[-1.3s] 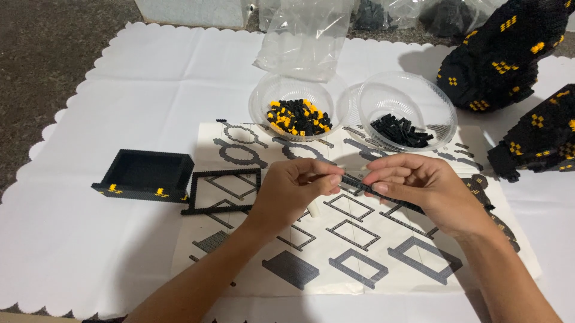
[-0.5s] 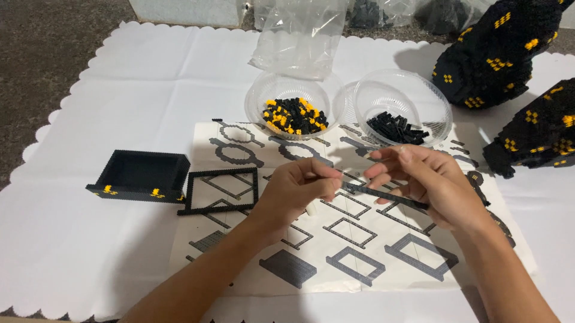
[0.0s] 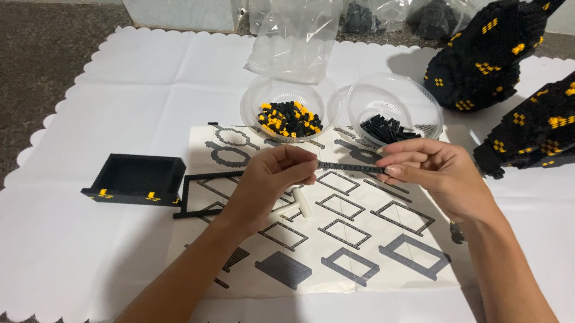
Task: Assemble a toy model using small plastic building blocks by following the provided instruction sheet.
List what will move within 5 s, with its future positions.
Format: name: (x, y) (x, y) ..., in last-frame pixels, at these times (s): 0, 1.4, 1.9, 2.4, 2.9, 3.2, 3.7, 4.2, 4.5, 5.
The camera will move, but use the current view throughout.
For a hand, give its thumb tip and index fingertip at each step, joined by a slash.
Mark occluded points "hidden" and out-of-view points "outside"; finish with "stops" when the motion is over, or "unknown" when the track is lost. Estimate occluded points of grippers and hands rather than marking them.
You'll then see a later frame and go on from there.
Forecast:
long black block strip: (350, 168) (332, 194) (330, 197) (325, 194) (331, 193) (336, 194) (344, 197) (318, 196) (314, 195) (318, 201)
small white plastic hammer: (298, 203) (312, 177) (298, 185) (319, 176) (328, 182) (340, 181) (349, 178) (300, 160) (307, 178) (289, 193)
left hand: (314, 167)/(316, 162) (303, 179)/(308, 176) (295, 182)/(300, 183) (311, 185)/(308, 193) (323, 181)/(319, 188) (330, 183)/(327, 191) (338, 185)/(337, 186) (300, 164)/(295, 164) (301, 179)/(302, 175) (287, 194)/(292, 192)
right hand: (392, 172)/(386, 152) (370, 195)/(357, 175) (369, 195)/(359, 175) (361, 196)/(351, 178) (354, 197)/(345, 179) (353, 198)/(344, 179) (363, 202)/(345, 176) (406, 146)/(401, 134) (354, 199)/(345, 185) (358, 202)/(347, 189)

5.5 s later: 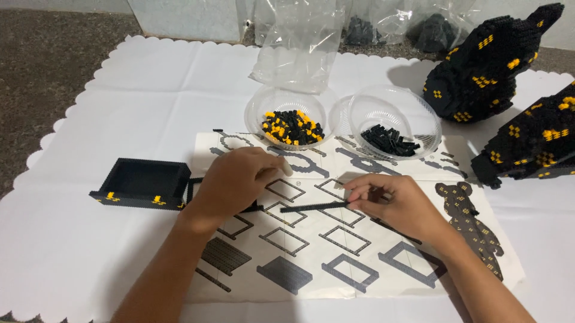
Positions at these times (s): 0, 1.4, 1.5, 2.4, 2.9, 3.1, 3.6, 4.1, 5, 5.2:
long black block strip: (315, 206) (303, 191) (302, 191) (299, 193) (299, 193) (299, 193) (299, 193) (320, 190) (317, 175) (315, 173)
small white plastic hammer: (285, 168) hidden hidden (225, 205) stops
clear bowl of black blocks: (394, 122) (413, 127) (412, 128) (407, 125) stops
short black block strip: hidden hidden hidden hidden hidden hidden (449, 124) (429, 132) (401, 144) (401, 144)
left hand: (279, 169)/(283, 165) (290, 193)/(294, 183) (290, 194)/(294, 184) (290, 161)/(285, 153) (290, 166)/(287, 154) (289, 162)/(288, 153) (278, 138)/(285, 136) (321, 191)/(327, 189) (300, 182)/(309, 180) (296, 182)/(307, 177)
right hand: (354, 207)/(343, 195) (397, 162)/(409, 137) (398, 161)/(407, 139) (406, 148)/(410, 149) (417, 140)/(417, 143) (416, 140)/(416, 143) (457, 126)/(460, 127) (427, 139)/(436, 129) (400, 151)/(408, 139) (401, 151)/(409, 140)

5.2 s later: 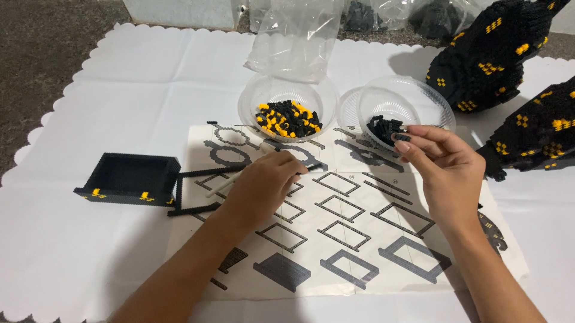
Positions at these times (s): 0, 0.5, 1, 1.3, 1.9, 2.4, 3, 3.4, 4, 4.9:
long black block strip: (313, 168) (304, 162) hidden hidden hidden hidden (293, 165) stops
short black block strip: (402, 137) (404, 136) (387, 144) (386, 145) (392, 143) (392, 144) (349, 175) (348, 176) (343, 178) (411, 134)
tiny black block: hidden hidden (312, 159) (313, 158) (313, 159) (315, 161) (340, 176) (340, 176) (329, 169) (313, 159)
left hand: (293, 177)/(304, 172) (297, 159)/(305, 151) (308, 163)/(316, 149) (308, 162)/(314, 153) (310, 164)/(315, 154) (312, 166)/(315, 158) (334, 181)/(340, 173) (334, 181)/(340, 169) (330, 183)/(333, 174) (310, 166)/(315, 156)
right hand: (402, 145)/(410, 133) (406, 143)/(412, 132) (392, 152)/(392, 138) (392, 153)/(391, 140) (395, 152)/(399, 138) (393, 154)/(396, 139) (348, 188)/(349, 171) (349, 187)/(350, 170) (344, 189)/(346, 168) (418, 143)/(421, 130)

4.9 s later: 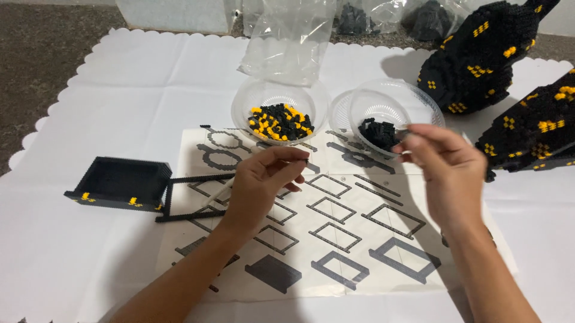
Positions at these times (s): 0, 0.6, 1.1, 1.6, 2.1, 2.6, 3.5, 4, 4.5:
small white plastic hammer: (225, 188) (225, 188) (225, 188) (225, 188) (225, 188) (225, 188) (285, 186) (325, 185) (318, 190)
short black block strip: (402, 135) (333, 179) (334, 180) (333, 183) (332, 185) (333, 185) (315, 203) stops
tiny black block: (306, 161) (331, 179) (332, 180) hidden hidden hidden hidden hidden hidden
left hand: (303, 167)/(308, 157) (324, 185)/(329, 177) (324, 185)/(328, 179) (324, 187)/(327, 181) (324, 188)/(328, 181) (324, 189)/(329, 181) (270, 162)/(273, 157) (312, 189)/(319, 193) (305, 192)/(309, 195)
right hand: (409, 144)/(412, 131) (344, 187)/(341, 175) (341, 190)/(339, 176) (336, 192)/(335, 178) (337, 194)/(336, 179) (340, 194)/(338, 178) (331, 207)/(323, 197) (334, 207)/(327, 190) (336, 207)/(327, 183)

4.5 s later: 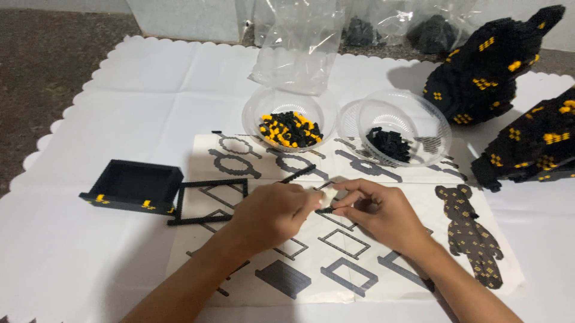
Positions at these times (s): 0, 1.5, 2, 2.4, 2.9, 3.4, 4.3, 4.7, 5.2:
small white plastic hammer: (326, 196) (333, 187) (329, 178) (323, 196) (334, 195) (331, 197) (330, 196) (330, 180) (327, 198)
short black block strip: (326, 211) (328, 205) (334, 204) (334, 204) (334, 204) (334, 204) (333, 206) (330, 204) (337, 206)
left hand: (312, 197)/(315, 201) (318, 196)/(324, 194) (315, 187)/(322, 188) (316, 198)/(319, 196) (323, 203)/(331, 198) (329, 197)/(339, 185) (322, 196)/(329, 193) (317, 191)/(320, 204) (316, 197)/(319, 208)
right hand: (341, 214)/(332, 189) (342, 213)/(333, 194) (359, 196)/(351, 176) (408, 152)/(413, 141) (393, 164)/(392, 152) (386, 172)/(386, 154) (345, 209)/(335, 198) stops

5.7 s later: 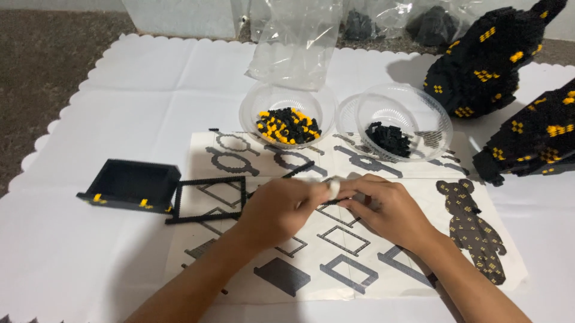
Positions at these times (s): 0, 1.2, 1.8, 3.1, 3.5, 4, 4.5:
small white plastic hammer: (332, 188) (319, 200) (319, 200) (319, 200) (319, 200) hidden hidden
short black block strip: (330, 203) (337, 189) (336, 192) (392, 154) (389, 150) (384, 158) (371, 164)
left hand: (320, 194)/(329, 195) (292, 183)/(289, 178) (290, 173)/(290, 165) (287, 174)/(296, 165) (300, 170)/(306, 164) (331, 211)/(331, 213) (305, 174)/(309, 175)
right hand: (342, 206)/(332, 190) (353, 196)/(345, 183) (351, 198)/(341, 184) (404, 159)/(402, 143) (406, 157)/(401, 139) (400, 161)/(394, 143) (393, 166)/(386, 150)

